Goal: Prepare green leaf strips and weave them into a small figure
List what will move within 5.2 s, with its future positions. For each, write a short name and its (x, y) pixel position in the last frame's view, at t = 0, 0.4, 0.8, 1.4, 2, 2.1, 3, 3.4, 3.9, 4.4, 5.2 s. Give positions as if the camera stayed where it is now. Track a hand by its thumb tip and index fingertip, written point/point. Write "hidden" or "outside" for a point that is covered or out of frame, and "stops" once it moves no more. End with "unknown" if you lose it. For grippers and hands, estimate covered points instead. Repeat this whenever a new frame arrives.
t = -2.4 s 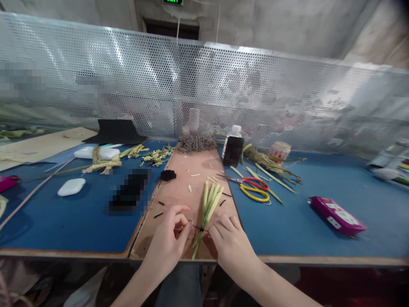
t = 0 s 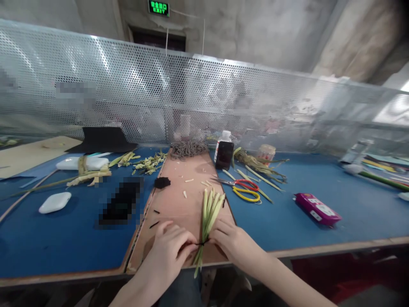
bundle of green leaf strips: (206, 225) (211, 226) (212, 227) (211, 227) (213, 225) (213, 225) (216, 221) (216, 226) (215, 226) (216, 226) (214, 223)
black string: (201, 244) (208, 245) (208, 244) (208, 245) (211, 242) (210, 241) (213, 243) (214, 241) (214, 243) (213, 241) (212, 238)
left hand: (190, 242)/(192, 250) (202, 241)/(206, 240) (198, 244)/(201, 230) (199, 245)/(204, 248) (207, 238)/(207, 226) (207, 236)/(207, 226) (218, 246)/(218, 245) (214, 238)/(215, 243) stops
right hand: (213, 240)/(212, 244) (217, 244)/(210, 244) (221, 245)/(213, 234) (213, 243)/(209, 241) (220, 237)/(215, 235) (221, 237)/(215, 235) (217, 237)/(212, 240) (225, 229)/(214, 229) (221, 241)/(217, 246) (220, 251)/(211, 249) (217, 243)/(212, 241)

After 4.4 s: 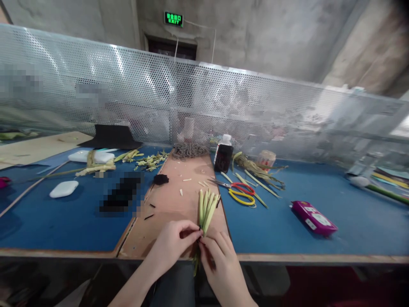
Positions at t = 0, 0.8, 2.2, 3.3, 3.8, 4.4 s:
black string: (200, 235) (200, 233) (204, 237) (201, 237) (203, 240) (207, 230)
left hand: (201, 231)/(202, 238) (200, 232)/(201, 239) (198, 232)/(199, 238) (186, 238)/(192, 220) (198, 243)/(201, 240) (194, 226)/(192, 240)
right hand: (206, 245)/(198, 243) (205, 239)/(201, 236) (222, 237)/(220, 245) (219, 242)/(215, 232) (213, 235)/(205, 236) (222, 231)/(214, 240)

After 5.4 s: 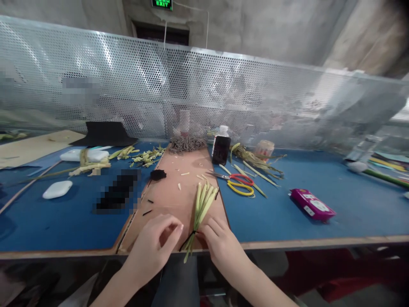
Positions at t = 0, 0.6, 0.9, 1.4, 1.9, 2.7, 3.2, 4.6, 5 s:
bundle of green leaf strips: (200, 215) (203, 213) (206, 211) (204, 214) (207, 211) stops
black string: (194, 233) (199, 228) (203, 233) (199, 241) (205, 237) (205, 236) (206, 235) (209, 237) (210, 237)
left hand: (183, 229)/(180, 237) (195, 227)/(202, 229) (201, 235)/(209, 232) (208, 242)/(208, 236) (211, 236)/(210, 239) (216, 238)/(212, 236) (213, 235)/(211, 238) (214, 237)/(213, 236) (215, 237)/(212, 230)
right hand: (207, 231)/(199, 237) (209, 226)/(199, 227) (215, 231)/(202, 219) (219, 234)/(206, 213) (213, 233)/(208, 228) (210, 231)/(215, 230) (213, 225)/(213, 232) (217, 227)/(215, 234) (216, 224)/(217, 229)

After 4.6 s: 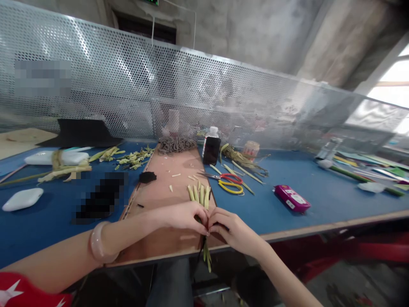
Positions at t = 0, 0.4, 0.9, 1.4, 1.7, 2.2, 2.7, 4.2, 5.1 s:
red and yellow scissors: (225, 180) (225, 180) (225, 180) (227, 180) (248, 183) (247, 212) (246, 260) (233, 249) (233, 250)
right hand: (212, 227)/(210, 234) (211, 225)/(212, 230) (227, 186)/(226, 183) (227, 183)/(233, 181) (249, 188)/(256, 183) unknown

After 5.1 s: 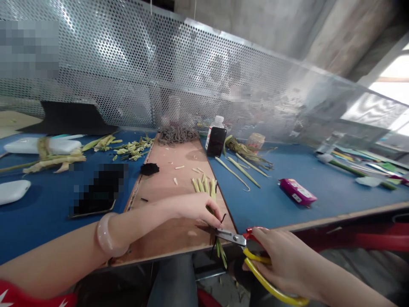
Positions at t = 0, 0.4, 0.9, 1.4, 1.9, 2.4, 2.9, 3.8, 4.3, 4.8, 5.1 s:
bundle of green leaf strips: (210, 210) (210, 209) (209, 208) (209, 207) (209, 207) (209, 207) (210, 216) (209, 207) (202, 195) (199, 199) (198, 200)
black string: (217, 234) (218, 232) (218, 232) (217, 232) (217, 232) (217, 233) (213, 237) (210, 223) (200, 209) (196, 211) (196, 211)
red and yellow scissors: (249, 246) (252, 248) (244, 244) (242, 244) (242, 245) (240, 244) (272, 248) (258, 225) (228, 193) (207, 198) (204, 198)
left hand: (220, 228)/(219, 227) (222, 228)/(221, 228) (222, 229)/(220, 228) (222, 230)/(220, 229) (222, 231)/(219, 229) (222, 230)/(220, 228) (198, 195)/(198, 197) (204, 223)/(205, 223) (198, 205)/(197, 206) stops
right hand: (249, 258)/(258, 251) (251, 262)/(258, 250) (248, 256)/(251, 248) (243, 257)/(249, 245) (242, 257)/(248, 246) (239, 256)/(245, 242) (272, 265)/(273, 250) (253, 214)/(255, 243) (215, 206)/(222, 208) (196, 215)/(201, 197) (190, 212)/(200, 195)

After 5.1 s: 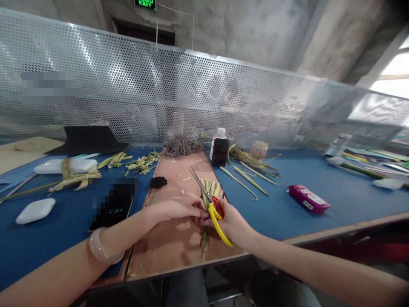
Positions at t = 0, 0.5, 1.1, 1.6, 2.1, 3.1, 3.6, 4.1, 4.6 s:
red and yellow scissors: (212, 208) (213, 208) (226, 198) (227, 196) (227, 192) (216, 172) stops
left hand: (207, 218)/(207, 218) (203, 217)/(205, 219) (210, 213)/(201, 226) (216, 224)/(200, 231) (204, 229)/(201, 233) (205, 221)/(205, 233) (209, 227)/(201, 225) (211, 214)/(202, 214) (209, 221)/(208, 213)
right hand: (200, 223)/(208, 206) (204, 223)/(208, 209) (222, 214)/(221, 205) (223, 214)/(222, 206) (225, 210)/(225, 203) (211, 183)/(211, 177) (211, 180)/(211, 176) (209, 179)/(209, 177) (208, 178)/(209, 178)

